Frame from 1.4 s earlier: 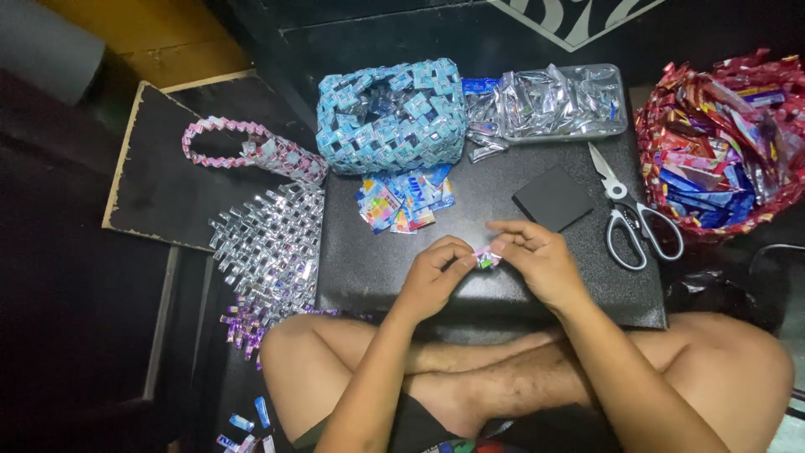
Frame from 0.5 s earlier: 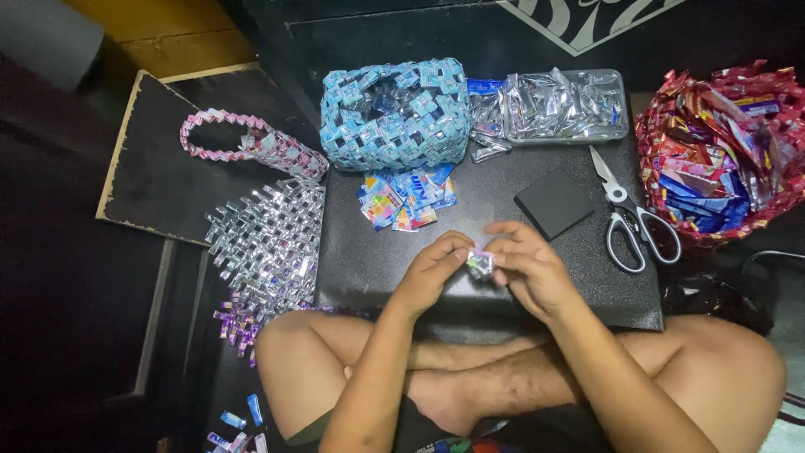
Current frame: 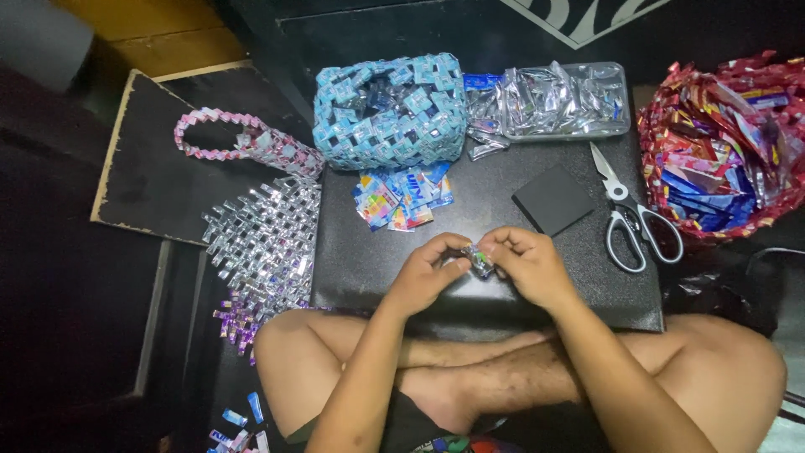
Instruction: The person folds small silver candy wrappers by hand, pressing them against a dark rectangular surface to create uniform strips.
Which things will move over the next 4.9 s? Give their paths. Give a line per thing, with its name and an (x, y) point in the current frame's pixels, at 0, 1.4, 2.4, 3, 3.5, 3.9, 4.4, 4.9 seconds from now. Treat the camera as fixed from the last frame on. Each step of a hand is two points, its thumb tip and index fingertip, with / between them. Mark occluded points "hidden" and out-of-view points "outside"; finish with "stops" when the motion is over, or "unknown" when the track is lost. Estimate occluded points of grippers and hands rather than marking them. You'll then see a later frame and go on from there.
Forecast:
small silver candy wrapper: (477, 259) (467, 258) (464, 249) (466, 249) (477, 234) (475, 235) (475, 240) (470, 240)
left hand: (466, 264)/(470, 253) (452, 258)/(448, 243) (460, 256)/(457, 234) (452, 251)/(457, 240) (460, 247)/(451, 247) (482, 251)/(467, 245) (477, 245)/(465, 261) (467, 240)/(463, 249)
right hand: (488, 250)/(483, 248) (486, 257)/(485, 235) (481, 255)/(484, 243) (474, 261)/(483, 248) (491, 242)/(494, 234) (484, 250)/(488, 240) (494, 242)/(490, 237) (482, 257)/(484, 231)

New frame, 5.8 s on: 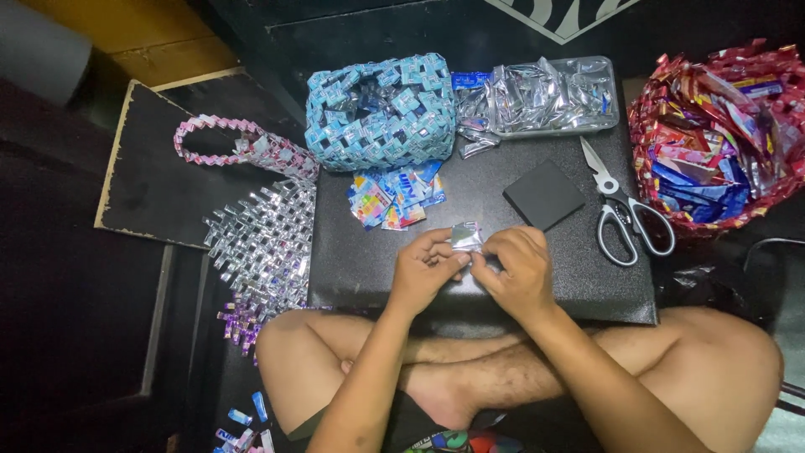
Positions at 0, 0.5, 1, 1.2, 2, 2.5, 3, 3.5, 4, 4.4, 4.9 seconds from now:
small silver candy wrapper: (465, 238) (453, 229) (461, 238) (460, 232) (463, 236) (457, 235) (468, 243) (465, 250) (468, 246) (478, 253) (475, 256)
left hand: (466, 260)/(458, 234) (450, 246)/(441, 229) (456, 250)/(445, 220) (452, 243)/(440, 219) (470, 252)/(451, 226) (457, 251)/(419, 212) (463, 247)/(451, 233) (456, 244)/(449, 227) (457, 245)/(447, 241) (458, 252)/(459, 248) (453, 248)/(458, 244)
right hand: (472, 245)/(483, 256) (474, 259)/(474, 237) (475, 244)/(475, 248) (477, 240)/(475, 238) (488, 241)/(488, 233) (470, 245)/(476, 235) (469, 256)/(481, 233) (478, 249)/(481, 226) (485, 249)/(483, 226) (500, 242)/(490, 238) (495, 251)/(491, 247)

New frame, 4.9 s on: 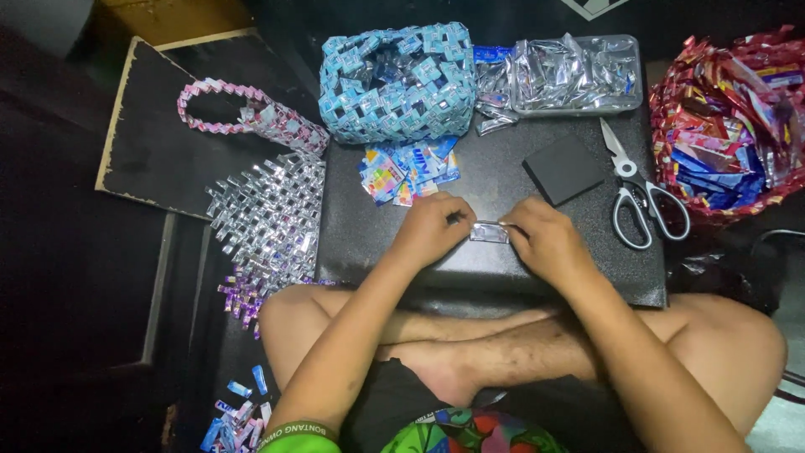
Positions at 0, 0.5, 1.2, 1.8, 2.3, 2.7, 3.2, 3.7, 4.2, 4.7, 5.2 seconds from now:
flat black square block: (563, 170) (563, 170) (563, 170) (563, 170) (563, 170) (555, 177) (527, 225) (522, 227) (518, 225) (516, 218) (520, 226)
left hand: (465, 223)/(471, 219) (475, 232)/(467, 234) (468, 230)/(470, 232) (470, 237)/(477, 221) (499, 228)/(494, 205) (496, 232)/(493, 203) (489, 236)/(491, 202) (485, 247)/(485, 233) (480, 249)/(485, 238) stops
right hand: (509, 228)/(505, 224) (510, 233)/(510, 228) (517, 240)/(510, 242) (508, 264)/(505, 247) (520, 266)/(517, 238) (538, 212)/(545, 165) (534, 258)/(506, 229) (525, 258)/(506, 232) (524, 258)/(502, 233) (519, 247)/(503, 224) (527, 256)/(506, 231)

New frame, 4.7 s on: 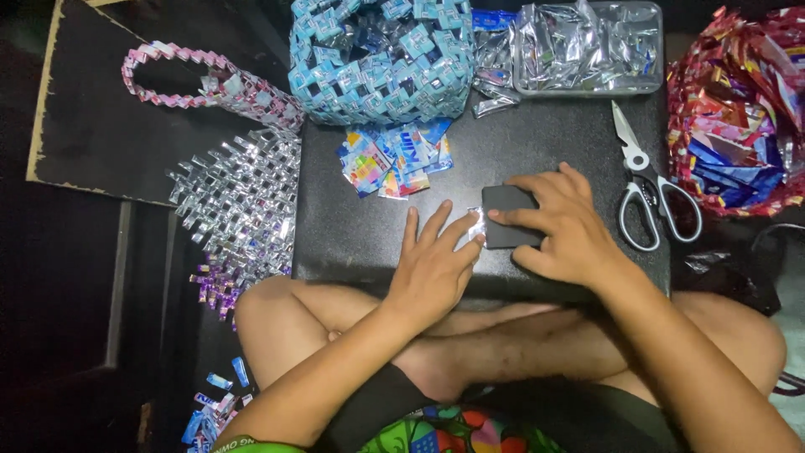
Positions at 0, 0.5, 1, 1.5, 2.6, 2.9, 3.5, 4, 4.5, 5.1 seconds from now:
small silver candy wrapper: (475, 225) (482, 228) (482, 228) (484, 234) (493, 252) (491, 251) (496, 251) (494, 238) (489, 230) (484, 221)
flat black square block: (516, 218) (519, 226) (527, 244) (565, 198) (574, 193) stops
left hand: (474, 254)/(481, 242) (478, 258)/(483, 246) (476, 258)/(484, 245) (494, 250)/(485, 242) (480, 251)/(484, 234) (473, 248)/(481, 235) (481, 254)/(483, 254) (488, 265)/(488, 231) (501, 264)/(481, 219) (488, 229)/(474, 220)
right hand: (518, 248)/(500, 222) (526, 258)/(504, 230) (530, 277)/(510, 252) (537, 227)/(535, 190) (509, 243)/(515, 233) (509, 242)/(514, 236) (507, 244)/(514, 244) (512, 252)/(511, 249) (511, 256)/(508, 246) (506, 258)/(499, 240)

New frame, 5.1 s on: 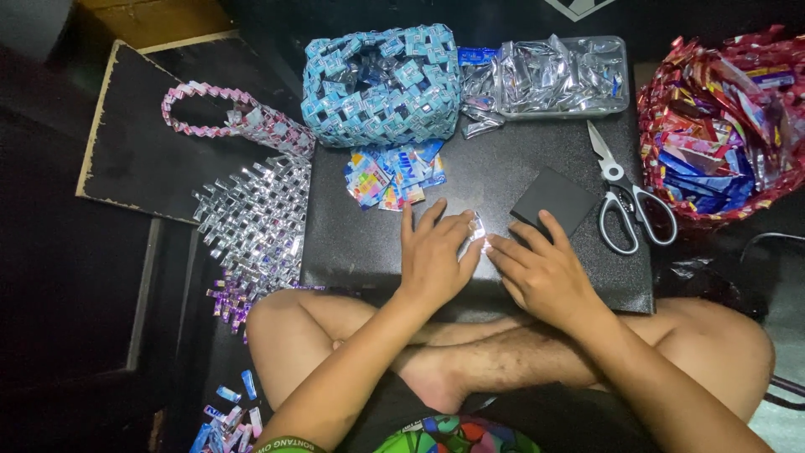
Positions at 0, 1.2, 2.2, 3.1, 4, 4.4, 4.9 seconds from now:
flat black square block: (552, 204) (517, 239) (516, 228) (519, 216) (546, 195) stops
left hand: (481, 240)/(469, 232) (479, 246)/(477, 228) (479, 246)/(476, 225) stops
right hand: (499, 266)/(493, 251) (513, 274)/(505, 242) (511, 264)/(502, 235) (513, 252)/(503, 224) (531, 227)/(535, 194) (502, 249)/(501, 228) (499, 250)/(504, 240)

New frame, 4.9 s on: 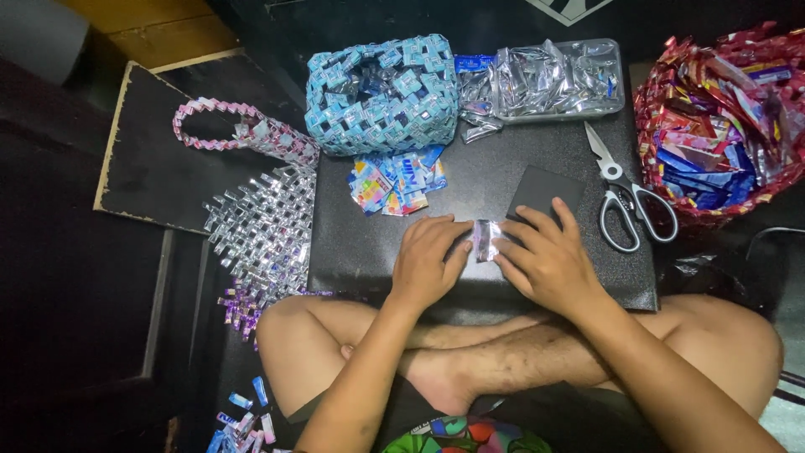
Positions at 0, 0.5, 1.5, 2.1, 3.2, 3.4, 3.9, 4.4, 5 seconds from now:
small silver candy wrapper: (485, 240) (489, 242) (480, 262) (481, 269) (491, 270) (495, 275) (492, 257) (488, 265) (487, 277)
left hand: (468, 242)/(471, 225) (487, 268)/(477, 248) (468, 271)/(469, 276) (488, 284)/(490, 278) (490, 290)/(483, 285) (495, 292)/(482, 288) (487, 274)/(483, 273) (457, 251)/(470, 235) (463, 277)/(469, 254)
right hand: (498, 254)/(502, 244) (494, 256)/(498, 247) (496, 273)/(490, 260) (489, 290)/(494, 264) (516, 275)/(507, 236) (519, 258)/(504, 230) (503, 247)/(500, 234) (503, 257)/(494, 233) (511, 268)/(499, 243)

